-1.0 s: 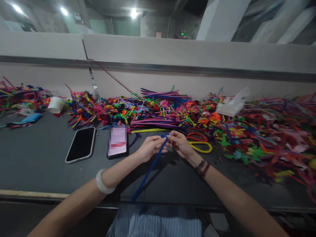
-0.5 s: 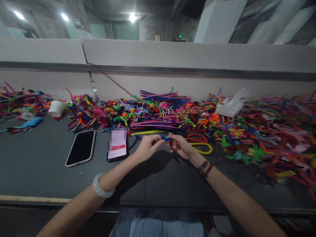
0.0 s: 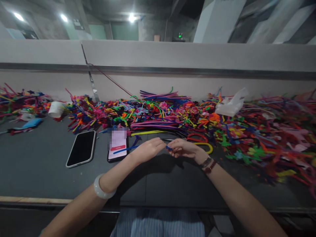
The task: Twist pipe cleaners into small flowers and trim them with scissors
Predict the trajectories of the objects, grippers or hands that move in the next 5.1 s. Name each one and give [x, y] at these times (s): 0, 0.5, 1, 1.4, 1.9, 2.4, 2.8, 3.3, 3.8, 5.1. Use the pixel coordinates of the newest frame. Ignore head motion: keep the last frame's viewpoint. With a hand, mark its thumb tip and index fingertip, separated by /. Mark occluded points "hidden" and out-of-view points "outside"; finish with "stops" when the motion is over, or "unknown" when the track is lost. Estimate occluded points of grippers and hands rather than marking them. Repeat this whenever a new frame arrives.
blue pipe cleaner: [167, 147] [163, 143] [166, 146] [161, 140] [165, 145] [161, 143] [143, 166] [160, 175] [153, 173] [144, 169]
left hand: [163, 149]/[166, 151] [161, 146]/[162, 152] [162, 147]/[164, 149] [161, 142]/[159, 149] [161, 147]/[163, 147] [164, 146]/[163, 151] [167, 143]/[165, 147] stops
right hand: [168, 148]/[168, 150] [165, 148]/[165, 151] [166, 148]/[167, 151] [165, 144]/[163, 146] [166, 146]/[166, 148] [166, 146]/[163, 148] [167, 140]/[167, 143] [167, 141]/[168, 144] [168, 140]/[169, 144] [165, 141]/[167, 143]

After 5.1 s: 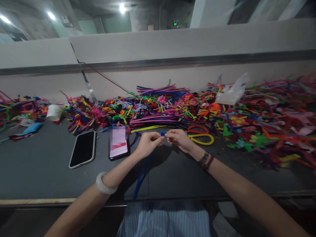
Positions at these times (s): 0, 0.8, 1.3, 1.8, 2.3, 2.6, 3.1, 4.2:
blue pipe cleaner: [145, 165] [146, 164] [147, 164] [152, 164] [177, 153] [178, 131] [165, 124] [165, 122]
left hand: [165, 138]/[164, 143] [164, 135]/[164, 140] [164, 135]/[163, 141] [164, 136]/[164, 140] [159, 133]/[160, 132] [161, 134]/[161, 134] [165, 140]/[165, 142] [167, 142]/[164, 147]
right hand: [165, 135]/[167, 138] [165, 132]/[166, 136] [165, 133]/[165, 135] [165, 134]/[166, 137] [165, 136]/[163, 132] [166, 132]/[164, 132] [164, 138]/[166, 140] [165, 136]/[165, 137]

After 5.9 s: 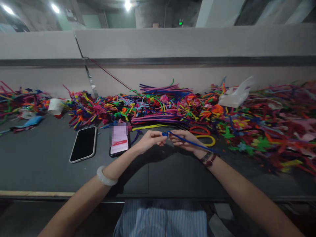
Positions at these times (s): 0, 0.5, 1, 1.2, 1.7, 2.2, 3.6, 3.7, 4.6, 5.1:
blue pipe cleaner: [188, 142] [176, 155] [176, 154] [174, 154] [162, 155] [167, 135] [166, 139] [165, 139] [166, 137] [162, 137]
right hand: [171, 134]/[173, 136] [168, 133]/[169, 135] [168, 133]/[167, 133] [167, 133]/[167, 133] [168, 132]/[167, 132] [170, 130]/[170, 138] [166, 140]/[168, 143] [166, 140]/[169, 144] [166, 137]/[168, 142] [166, 140]/[164, 142]

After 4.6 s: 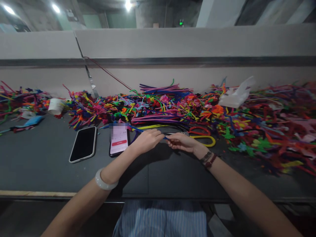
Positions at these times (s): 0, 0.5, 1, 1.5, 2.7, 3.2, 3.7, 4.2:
blue pipe cleaner: [166, 138] [162, 137] [165, 139] [166, 133] [171, 128] [157, 139] [156, 145] [155, 146]
left hand: [162, 139]/[162, 139] [164, 141]/[161, 146] [168, 142]/[166, 147] [168, 139]/[167, 142] [157, 132]/[153, 139] [163, 132]/[163, 136] [166, 137]/[161, 143] [165, 135]/[163, 139]
right hand: [166, 138]/[168, 142] [166, 140]/[164, 142] [166, 138]/[167, 141] [169, 130]/[170, 134] [187, 116]/[188, 123] [171, 127]/[170, 130] [166, 135]/[168, 138] [166, 134]/[167, 136]

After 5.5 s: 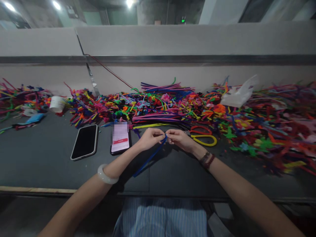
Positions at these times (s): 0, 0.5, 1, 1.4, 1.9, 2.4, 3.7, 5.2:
blue pipe cleaner: [154, 154] [159, 156] [157, 158] [159, 159] [161, 154] [163, 159] [165, 155] [173, 129]
left hand: [167, 137]/[167, 139] [167, 138]/[168, 138] [168, 142]/[169, 142] [168, 140]/[170, 141] [164, 134]/[166, 132] [165, 133]/[165, 136] [164, 131]/[162, 136] [167, 139]/[165, 142]

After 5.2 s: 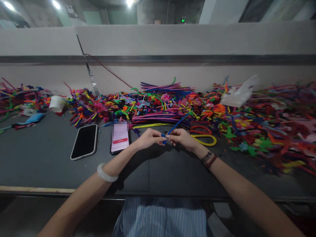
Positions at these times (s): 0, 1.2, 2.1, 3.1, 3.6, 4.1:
blue pipe cleaner: [173, 128] [175, 125] [184, 138] [178, 142] [168, 148] [162, 147]
right hand: [166, 136]/[167, 138] [169, 135]/[168, 136] [173, 135]/[175, 138] [173, 133]/[171, 134] [170, 134]/[169, 134] [169, 136]/[170, 136]

